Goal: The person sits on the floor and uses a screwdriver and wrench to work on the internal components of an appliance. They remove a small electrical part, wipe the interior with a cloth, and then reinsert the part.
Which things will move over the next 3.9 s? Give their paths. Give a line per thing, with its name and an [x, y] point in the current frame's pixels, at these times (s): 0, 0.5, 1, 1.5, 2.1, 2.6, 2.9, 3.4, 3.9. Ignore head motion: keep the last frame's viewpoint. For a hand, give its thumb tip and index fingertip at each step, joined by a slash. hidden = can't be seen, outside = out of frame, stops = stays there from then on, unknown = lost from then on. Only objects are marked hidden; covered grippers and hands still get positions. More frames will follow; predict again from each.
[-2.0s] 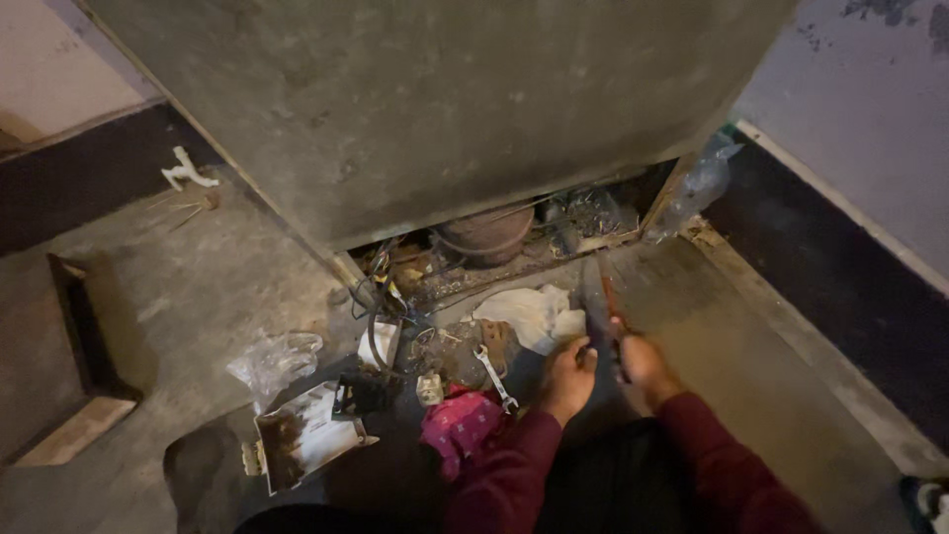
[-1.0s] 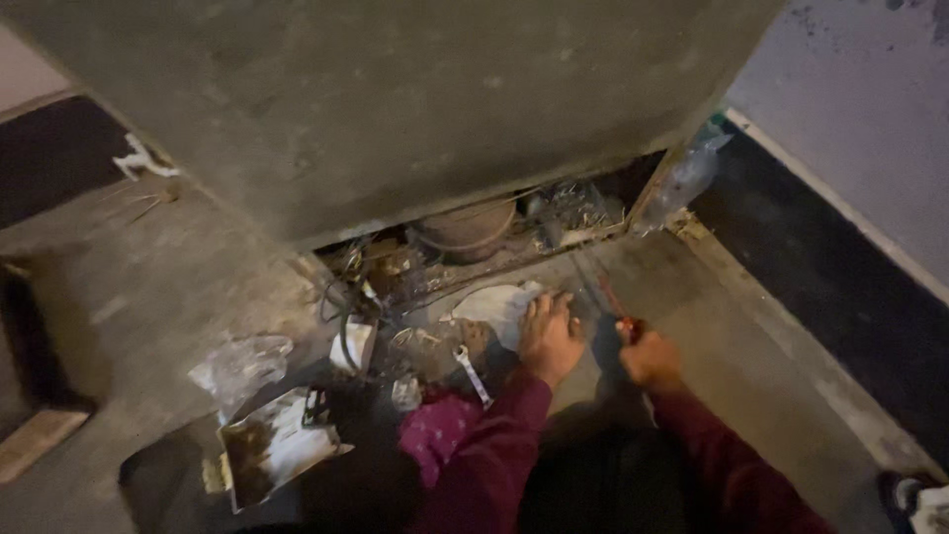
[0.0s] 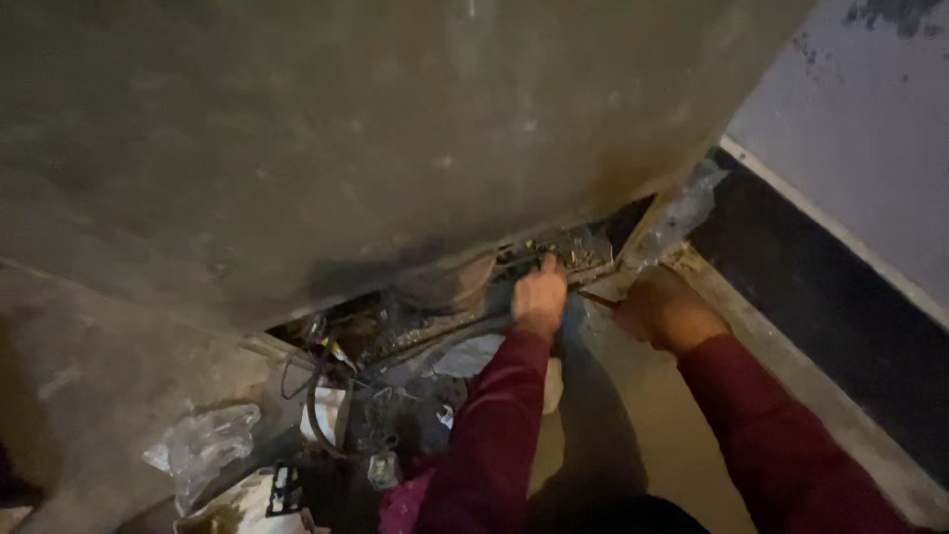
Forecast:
red-handled screwdriver: [605, 303] [615, 354] [617, 380] [592, 309] [578, 319] [573, 295] [562, 277] [562, 269] [561, 283]
left hand: [553, 290]/[554, 280] [551, 285]/[552, 270] [540, 334]/[548, 288] [531, 329]/[513, 266] [539, 330]/[519, 268] [561, 356]/[549, 327] [543, 322]/[538, 296] [534, 327]/[529, 282] [541, 348]/[525, 282]
right hand: [619, 309]/[635, 324] [620, 379]/[628, 377] [630, 405]/[637, 402] [598, 329]/[615, 336] [570, 334]/[585, 357] [581, 306]/[571, 314] [568, 287]/[575, 274] [578, 264]/[572, 258] [570, 288]/[575, 293]

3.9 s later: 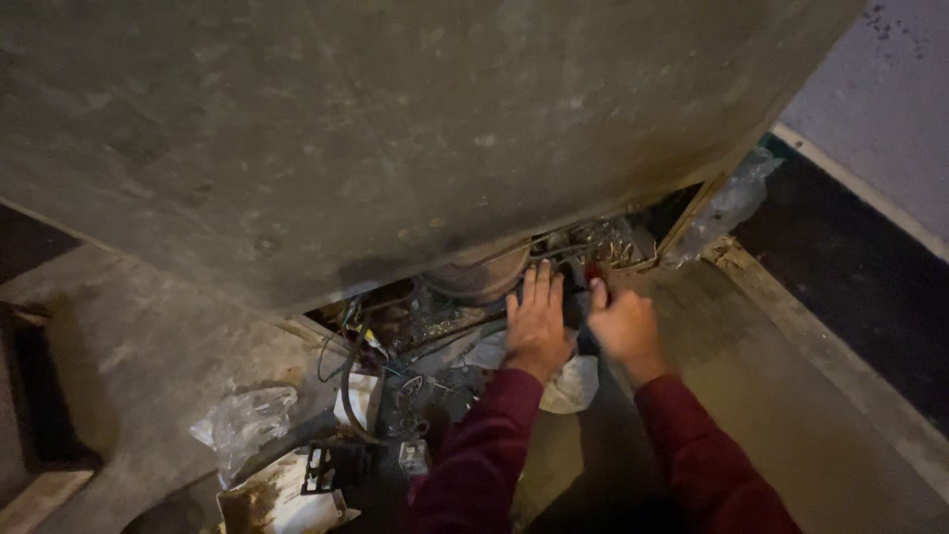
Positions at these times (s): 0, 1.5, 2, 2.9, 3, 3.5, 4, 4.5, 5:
red-handled screwdriver: [593, 273] [596, 301] [598, 342] [633, 347] [633, 346] [616, 346] [649, 348] [663, 340] [660, 328]
left hand: [569, 338]/[556, 270] [539, 435]/[535, 384] [537, 418]/[528, 362] [518, 322]/[499, 256] [516, 318]/[497, 254] [513, 316]/[492, 249] [547, 361]/[526, 290] [582, 342]/[573, 282] [600, 329]/[592, 270]
right hand: [602, 278]/[607, 284] [604, 313]/[597, 353] [606, 359]/[596, 387] [648, 408]/[637, 382] [646, 404]/[637, 381] [633, 403]/[628, 380] [663, 404]/[647, 383] [672, 395]/[655, 375] [672, 375]/[657, 362]

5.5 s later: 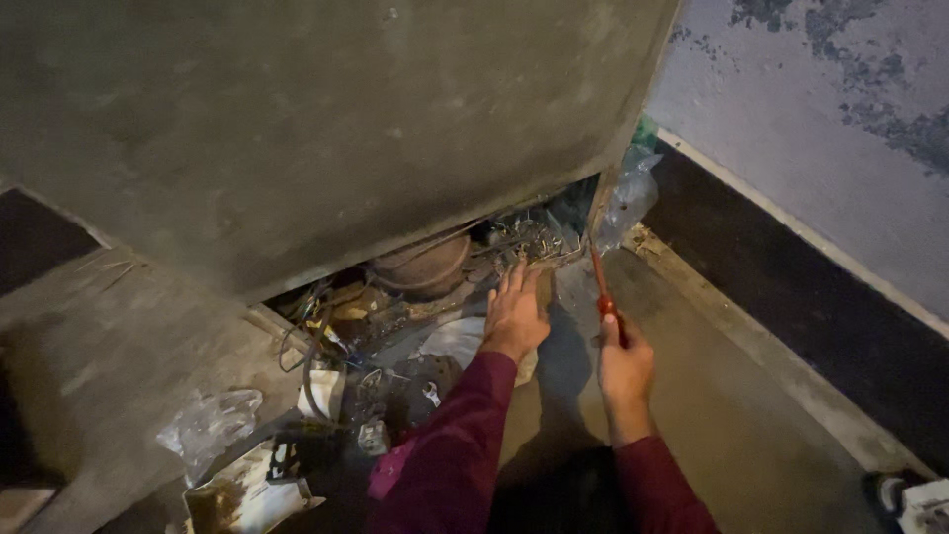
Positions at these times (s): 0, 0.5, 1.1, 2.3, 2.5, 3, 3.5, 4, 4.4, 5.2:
red-handled screwdriver: [602, 288] [606, 290] [600, 291] [564, 305] [567, 305] [552, 288] [556, 295] [554, 294] [560, 275] [556, 272]
left hand: [539, 313]/[532, 265] [547, 302]/[554, 258] [540, 270]/[537, 261] [523, 276]/[524, 269] [522, 276]/[523, 268] [519, 284]/[518, 238] [504, 253]/[504, 240] [503, 250]/[500, 244] [504, 259]/[500, 246] [505, 265]/[501, 247]
right hand: [609, 317]/[610, 312] [615, 323]/[613, 318] [604, 325]/[599, 329] [575, 332]/[582, 335] [572, 326]/[581, 332] [557, 309]/[563, 320] [565, 316]/[569, 335] [563, 315]/[566, 319] [565, 287]/[594, 306] [560, 272]/[582, 291]

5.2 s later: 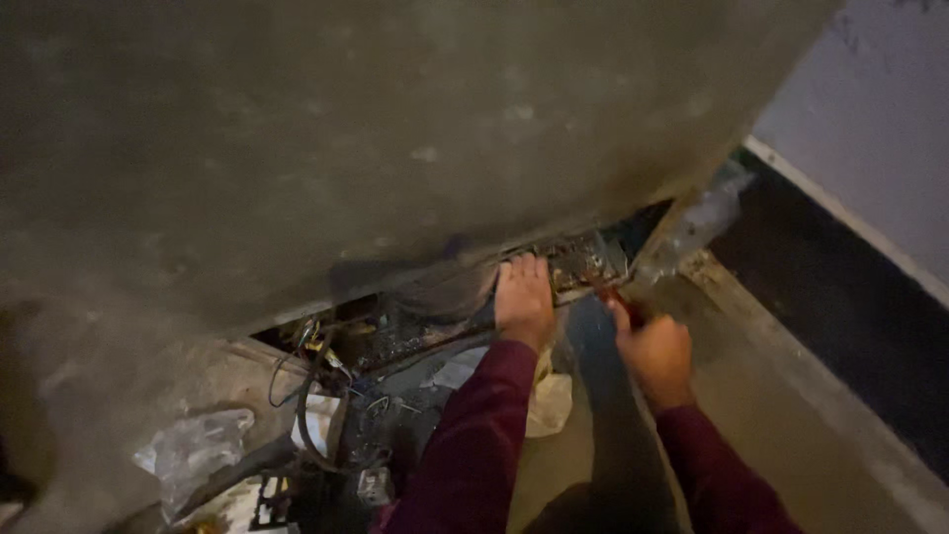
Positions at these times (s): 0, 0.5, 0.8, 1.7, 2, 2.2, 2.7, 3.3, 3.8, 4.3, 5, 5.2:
red-handled screwdriver: [605, 294] [605, 288] [608, 287] [601, 290] [592, 286] [589, 288] [583, 286] [585, 294] [590, 296] [587, 288] [632, 333] [626, 345]
left hand: [541, 278]/[537, 255] [543, 284]/[538, 251] [542, 287]/[536, 251] [540, 320]/[543, 250] [548, 328]/[541, 250] [545, 330]/[538, 256] [554, 307]/[538, 246] [553, 348]/[544, 283] [566, 363]/[559, 293] [561, 351]/[561, 283] [578, 300]/[574, 277] [570, 291]/[569, 279]
right hand: [612, 296]/[635, 318] [612, 315]/[623, 315] [609, 316]/[626, 324] [604, 292]/[626, 314] [597, 304]/[615, 331] [592, 309]/[607, 331] [583, 303]/[599, 313] [586, 312]/[602, 318] [593, 317]/[608, 326] [586, 308]/[594, 313] [638, 353]/[651, 401] [626, 356]/[645, 385]

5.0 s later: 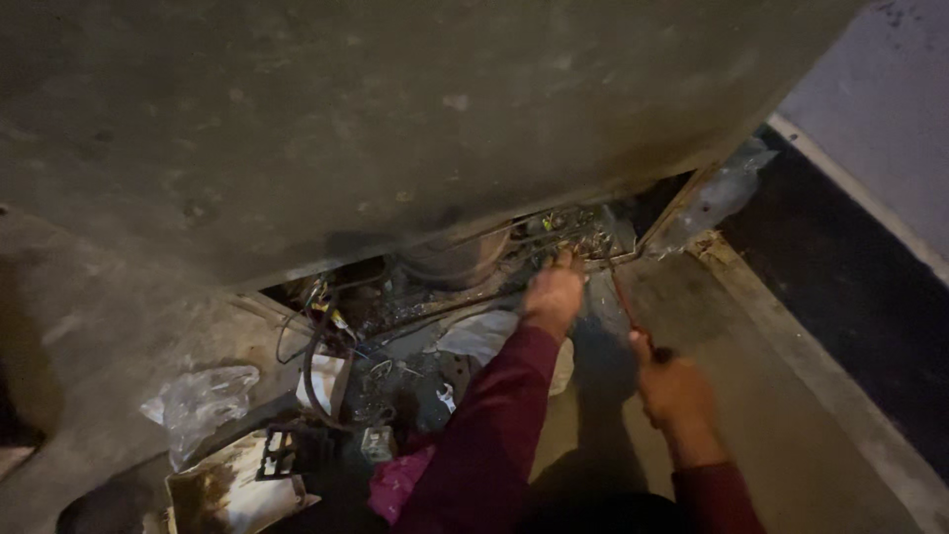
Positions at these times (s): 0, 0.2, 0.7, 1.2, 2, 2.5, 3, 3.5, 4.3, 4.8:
red-handled screwdriver: [629, 314] [622, 326] [630, 316] [620, 312] [615, 302] [597, 268] [592, 259] [591, 258] [608, 277] [605, 259]
left hand: [577, 281]/[575, 258] [569, 272]/[569, 260] [567, 269]/[570, 256] [556, 320]/[564, 268] [526, 334]/[525, 273] [524, 332]/[522, 271] [517, 345]/[524, 274] [515, 319]/[532, 268] [523, 341]/[530, 272] [528, 341]/[531, 274]
right hand: [634, 334]/[643, 381] [622, 336]/[638, 366] [633, 340]/[643, 369] [626, 329]/[637, 352] [616, 334]/[626, 308] [599, 297]/[614, 268] [590, 283]/[609, 249] [591, 288]/[611, 258] [616, 307]/[629, 298] [610, 275]/[631, 290]

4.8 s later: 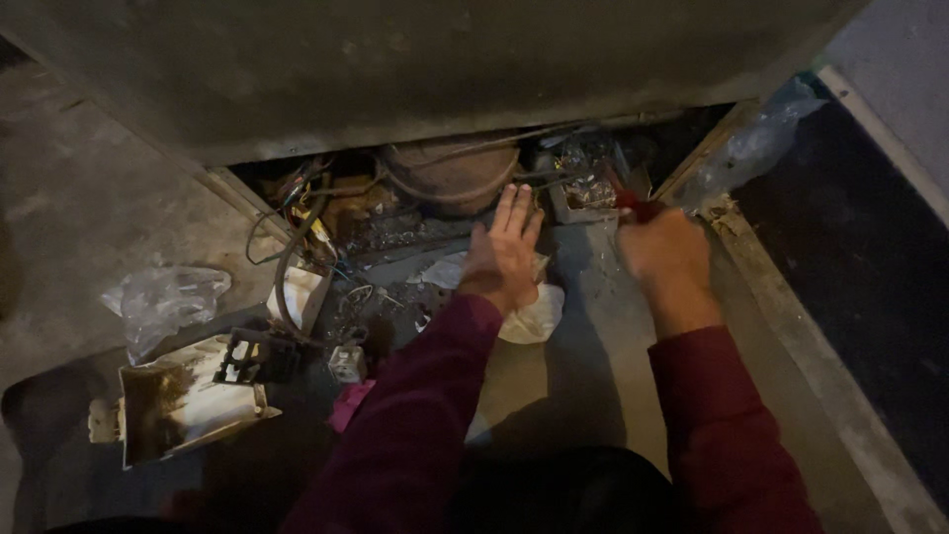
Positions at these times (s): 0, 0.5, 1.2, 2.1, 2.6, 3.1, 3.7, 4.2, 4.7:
red-handled screwdriver: [623, 196] [621, 207] [607, 212] [640, 256] [605, 248] [561, 246] [566, 248] [574, 247] [565, 260]
left hand: [524, 280]/[536, 206] [545, 265]/[545, 191] [544, 274]/[539, 186] [537, 270]/[538, 183] [538, 272]/[538, 187] [528, 271]/[536, 192] [504, 286]/[515, 218] [506, 303]/[497, 230] [501, 305]/[496, 231]
right hand: [626, 213]/[645, 236] [620, 231]/[629, 247] [608, 243]/[628, 238] [646, 285]/[668, 282] [607, 269]/[637, 310] [563, 277]/[570, 293] [567, 278]/[585, 258] [578, 266]/[597, 253] [563, 281]/[593, 298]

